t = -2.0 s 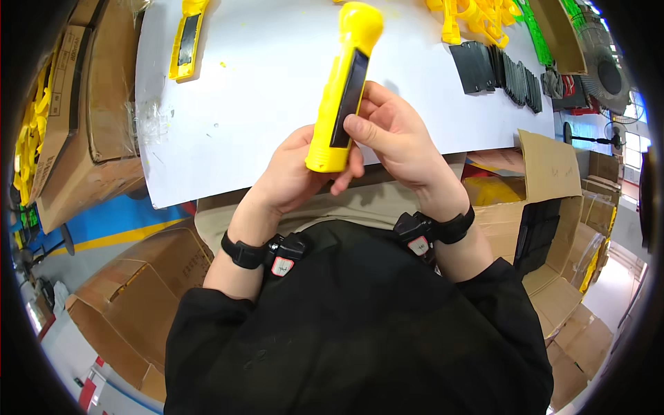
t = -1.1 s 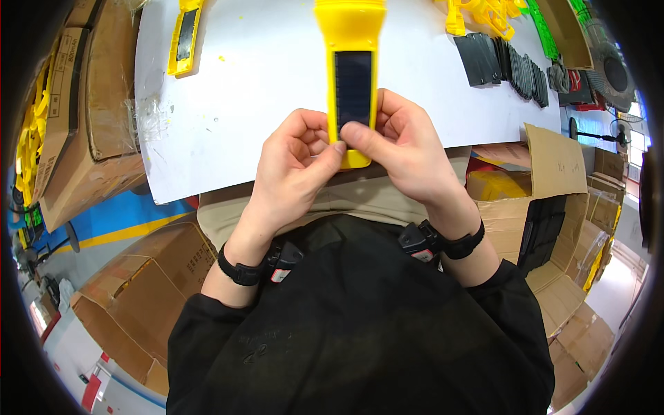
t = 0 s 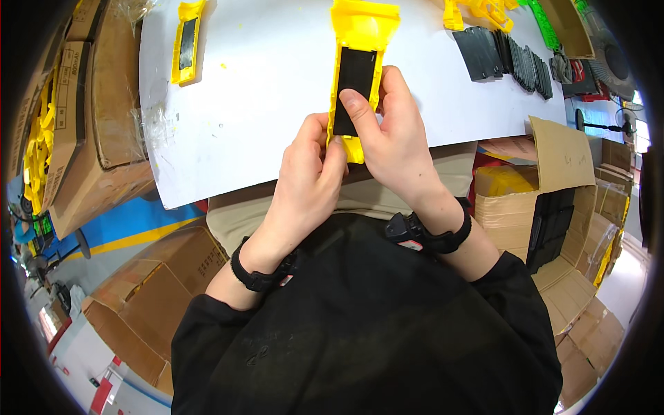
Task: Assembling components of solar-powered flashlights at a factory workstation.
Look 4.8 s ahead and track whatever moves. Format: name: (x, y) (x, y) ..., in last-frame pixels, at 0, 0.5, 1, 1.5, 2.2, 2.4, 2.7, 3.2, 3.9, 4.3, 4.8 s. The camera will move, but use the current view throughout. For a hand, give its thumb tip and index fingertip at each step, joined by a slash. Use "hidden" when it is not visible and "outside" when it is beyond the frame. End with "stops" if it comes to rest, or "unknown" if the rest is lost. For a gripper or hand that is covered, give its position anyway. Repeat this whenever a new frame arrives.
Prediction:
yellow flashlight shell with solar panel: (358, 83) (350, 78) (358, 94) (291, 61) (156, 38) stops
yellow flashlight shell: hidden hidden hidden outside outside outside (371, 42) (337, 74) (347, 91) (353, 94) (351, 99)
black solar panel: hidden hidden hidden hidden (470, 56) (465, 65) (371, 75) (333, 94) (348, 108) (357, 109) (357, 113)
left hand: (339, 139)/(344, 127) (334, 130)/(341, 122) (345, 143)/(343, 135) (295, 102)/(292, 88) outside outside (348, 67)/(346, 72) (339, 93)/(335, 92) (352, 81)/(356, 84) (358, 83)/(370, 91) (350, 82)/(363, 89)
right hand: (348, 93)/(359, 86) (353, 127)/(351, 101) (357, 71)/(348, 74) (407, 60)/(415, 47) (474, 74)/(467, 73) (470, 85)/(461, 81) (390, 96)/(391, 88) (343, 120)/(345, 97) (353, 116)/(360, 87) (355, 124)/(373, 63) (349, 143)/(371, 64)

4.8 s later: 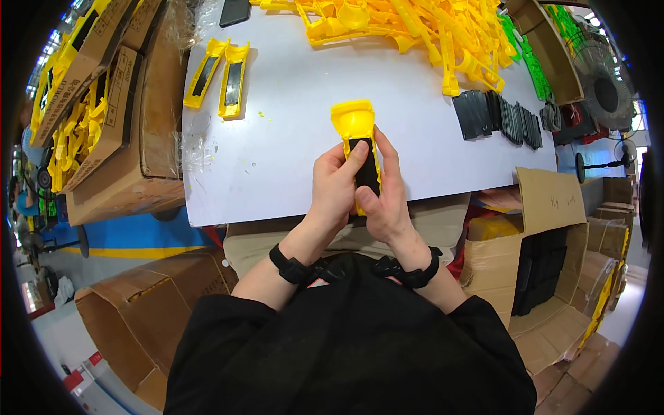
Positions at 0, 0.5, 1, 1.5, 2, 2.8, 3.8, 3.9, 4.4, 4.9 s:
yellow flashlight shell: (360, 157) (363, 154) (361, 159) (360, 161) (360, 162) (353, 153) (348, 153) (344, 156) (351, 144) (355, 144)
black solar panel: (364, 167) (367, 164) (367, 168) (365, 169) (367, 170) (359, 161) (351, 160) (349, 162) (354, 146) (356, 149)
left hand: (360, 141)/(370, 148) (367, 139)/(377, 144) (365, 141)/(374, 150) (363, 142)/(372, 150) (365, 141)/(375, 145) (355, 136)/(359, 153) (350, 135)/(353, 145) (346, 135)/(358, 141) (369, 176)/(360, 162) (370, 178)/(362, 164)
right hand: (356, 189)/(378, 128) (355, 188)/(381, 128) (358, 181)/(377, 128) (359, 189)/(376, 133) (356, 198)/(381, 131) (363, 185)/(368, 172) (359, 184)/(350, 180) (360, 186)/(346, 180) (378, 161)/(355, 163) (380, 164)/(371, 171)

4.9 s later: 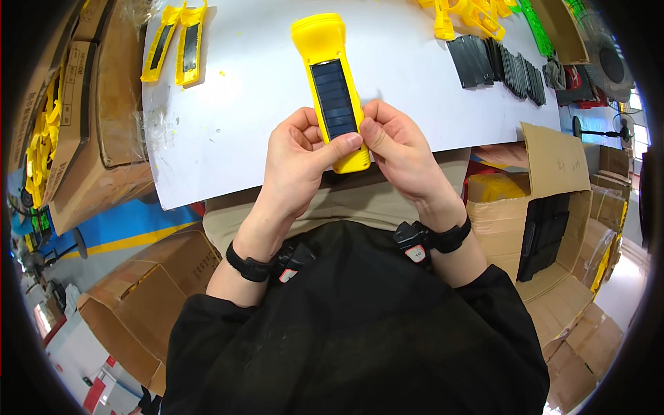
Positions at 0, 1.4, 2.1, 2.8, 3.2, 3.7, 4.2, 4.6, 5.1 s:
yellow flashlight shell: (331, 93) (341, 87) (364, 102) (215, 36) stops
black solar panel: (334, 100) (341, 97) (360, 110) (217, 40) stops
yellow flashlight shell: (442, 12) (442, 12) (442, 12) (442, 12) (442, 12) outside outside outside (350, 30)
black solar panel: hidden hidden hidden (457, 58) (451, 66) (453, 56) (453, 84) (370, 57) (356, 53)
left hand: (355, 134)/(344, 117) (338, 142)/(343, 121) (346, 131)/(352, 126) (225, 69)/(212, 61) (302, 63)/(294, 56) (429, 23)/(420, 20) outside outside (359, 36)/(362, 29)
right hand: (366, 116)/(356, 126) (352, 136)/(355, 116) (354, 96)/(350, 96) (459, 76)/(472, 64) (455, 81)/(454, 73) (460, 69)/(456, 66) (455, 80)/(449, 70) (373, 59)/(377, 42) (368, 56)/(386, 42)

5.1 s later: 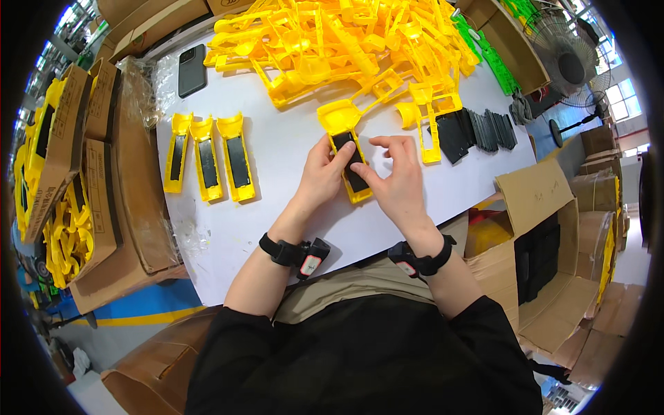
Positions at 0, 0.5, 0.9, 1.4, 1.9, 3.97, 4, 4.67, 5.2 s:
yellow flashlight shell: (347, 151) (349, 163) (334, 129) hidden hidden (358, 157) (360, 158) (354, 168) (357, 168)
black solar panel: (351, 161) (350, 172) (332, 141) hidden hidden (356, 172) (359, 171) (359, 180) (362, 182)
left hand: (351, 145)/(352, 135) (353, 154)/(350, 151) (322, 107)/(338, 103) unknown
right hand: (361, 164)/(374, 147) (396, 181)/(387, 171) (621, 197)/(508, 313) unknown

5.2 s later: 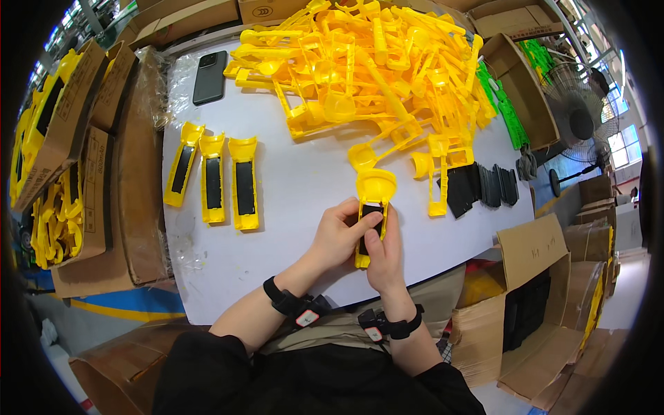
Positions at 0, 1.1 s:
right hand: (367, 232)/(374, 199) (349, 249)/(372, 206)

